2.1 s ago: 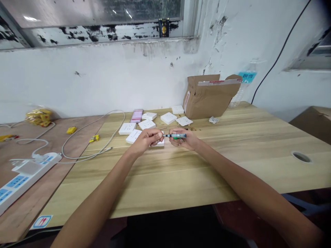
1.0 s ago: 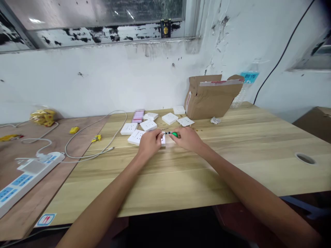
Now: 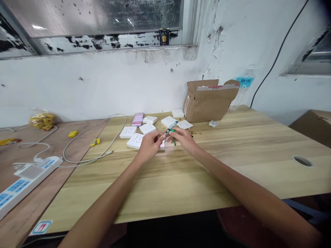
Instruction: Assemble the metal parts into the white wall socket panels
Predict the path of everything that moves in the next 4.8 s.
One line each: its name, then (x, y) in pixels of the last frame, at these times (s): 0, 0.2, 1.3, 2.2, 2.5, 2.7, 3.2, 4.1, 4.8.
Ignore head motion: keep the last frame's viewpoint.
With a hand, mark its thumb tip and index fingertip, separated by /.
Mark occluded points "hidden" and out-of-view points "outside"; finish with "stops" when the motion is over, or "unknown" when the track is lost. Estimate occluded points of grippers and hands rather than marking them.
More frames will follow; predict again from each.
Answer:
green retractable key reel: (173, 134) (173, 131) (177, 130) (192, 122) (197, 123) (203, 123) (198, 124) (203, 126) (197, 128)
small blue tester screwdriver: (171, 127) (171, 127) (175, 127) (186, 120) (192, 122) (197, 124) (195, 127) (195, 130) (189, 133)
thin white socket faceplate: (185, 125) (185, 125) (185, 125) (185, 125) (185, 125) (184, 124) (183, 126) (172, 132) (172, 132)
left hand: (165, 135)/(164, 142) (165, 136)/(163, 141) (166, 140)/(165, 141) (164, 142)/(167, 140) (161, 142)/(168, 141) (165, 145)/(171, 143) (167, 147)/(170, 142) (174, 154)/(179, 152) (176, 151)/(183, 152)
right hand: (168, 132)/(168, 135) (169, 133)/(170, 137) (170, 129)/(173, 134) (193, 128)/(195, 128) unknown

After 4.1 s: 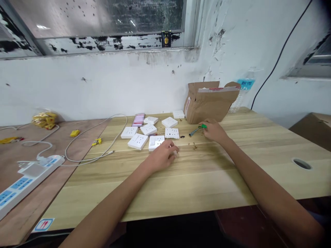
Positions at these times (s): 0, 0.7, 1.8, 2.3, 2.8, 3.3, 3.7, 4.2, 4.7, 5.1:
green retractable key reel: (203, 127) (197, 129) (178, 139) (181, 141) (174, 146) (174, 145) (173, 144) (169, 146) (168, 144) (166, 142)
small blue tester screwdriver: (195, 132) (188, 136) stops
left hand: (174, 154)/(179, 152) (176, 151)/(183, 153) (176, 146)/(177, 141) (173, 139)/(176, 140) (169, 137)/(172, 137) (165, 138)/(168, 135) (164, 135)/(165, 132) (164, 132)/(164, 132) (163, 130)/(163, 130) (161, 129)/(161, 129)
right hand: (205, 129)/(199, 125) (194, 129)/(191, 129) (178, 135)/(175, 132) (177, 147)/(174, 136) (174, 150)/(173, 146) (175, 148)/(174, 147) (174, 149)/(173, 148) (171, 155)/(167, 152) (170, 157)/(166, 155) (171, 151)/(168, 150)

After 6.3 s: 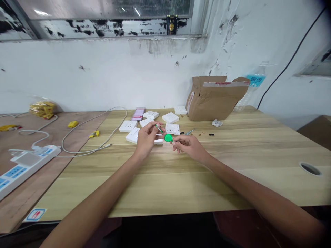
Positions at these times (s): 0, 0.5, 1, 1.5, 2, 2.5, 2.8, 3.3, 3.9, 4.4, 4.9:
green retractable key reel: (168, 138) (169, 139) (170, 136) (170, 135) (167, 133) (168, 133) (168, 131) (166, 132) (168, 132) (168, 132) (168, 135)
left hand: (161, 123)/(163, 124) (163, 139)/(169, 134) (174, 139)/(174, 137) (172, 138)/(172, 135) (169, 135)/(169, 132) (168, 137)/(168, 131) (166, 131)/(166, 129) (163, 126)/(162, 125) (165, 127)/(164, 126) (162, 128)/(160, 123) (162, 128)/(160, 126)
right hand: (171, 143)/(170, 146) (174, 140)/(174, 142) (175, 139)/(174, 140) (175, 139)/(175, 139) (177, 135)/(176, 138) (178, 134)/(178, 137) (178, 136)/(178, 138) (175, 141)/(175, 143) (174, 141)/(174, 138) (179, 134)/(178, 136) (179, 135)/(177, 134)

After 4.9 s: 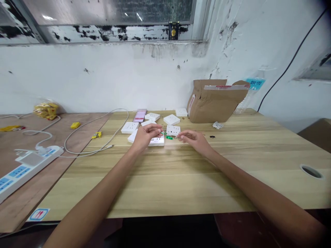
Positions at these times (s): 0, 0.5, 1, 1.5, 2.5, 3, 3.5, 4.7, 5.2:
green retractable key reel: (169, 137) (173, 142) (172, 141) (171, 140) (160, 141) (174, 137) (175, 141) (176, 139) (176, 137)
left hand: (164, 130)/(162, 128) (170, 137)/(171, 131) (171, 136)/(171, 137) (170, 131)/(168, 132) (165, 126)/(160, 132) (171, 128)/(174, 123) (175, 140)/(163, 129) (175, 143)/(175, 140) (177, 140)/(174, 139)
right hand: (180, 136)/(178, 135) (175, 140)/(176, 141) (178, 141)/(177, 142) (179, 140)/(176, 141) (182, 140)/(177, 141) (169, 145)/(170, 141) (173, 144)/(172, 141) (179, 142)/(179, 141) (176, 140)/(177, 139)

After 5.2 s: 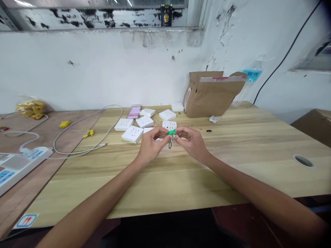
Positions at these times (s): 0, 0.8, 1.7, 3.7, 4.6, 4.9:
green retractable key reel: (172, 133) (174, 131) (170, 130) (101, 118) (114, 119) (127, 120)
left hand: (173, 136)/(169, 135) (174, 135)/(174, 127) (169, 134)/(170, 128) unknown
right hand: (172, 136)/(173, 134) (177, 131)/(179, 129) (176, 132)/(177, 132) (235, 113)/(234, 112) (225, 111)/(223, 110) (210, 113)/(208, 113)

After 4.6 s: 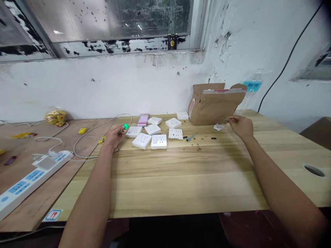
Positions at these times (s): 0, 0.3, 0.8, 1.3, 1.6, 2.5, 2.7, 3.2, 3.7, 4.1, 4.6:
green retractable key reel: (126, 127) (137, 127) (165, 135) (184, 143) (186, 138) (197, 128) stops
small socket module with metal contacts: (219, 127) (219, 127) (219, 127) (219, 127) (219, 127) hidden hidden (214, 128) (209, 129) (205, 130) (205, 129)
left hand: (125, 127)/(124, 126) (137, 130)/(137, 126) (163, 137)/(163, 135) (162, 136)/(163, 134) (160, 133)/(161, 135) (161, 135)/(163, 137) (166, 140)/(168, 136) (171, 147)/(172, 139) stops
right hand: (228, 120)/(227, 119) (214, 122)/(212, 122) (186, 135)/(185, 136) (184, 139)/(183, 141) (189, 131)/(189, 133) (206, 126)/(203, 123) (215, 125)/(210, 123) (214, 131)/(213, 129) (205, 128)/(202, 127) (201, 130)/(198, 128) (202, 130)/(198, 128)

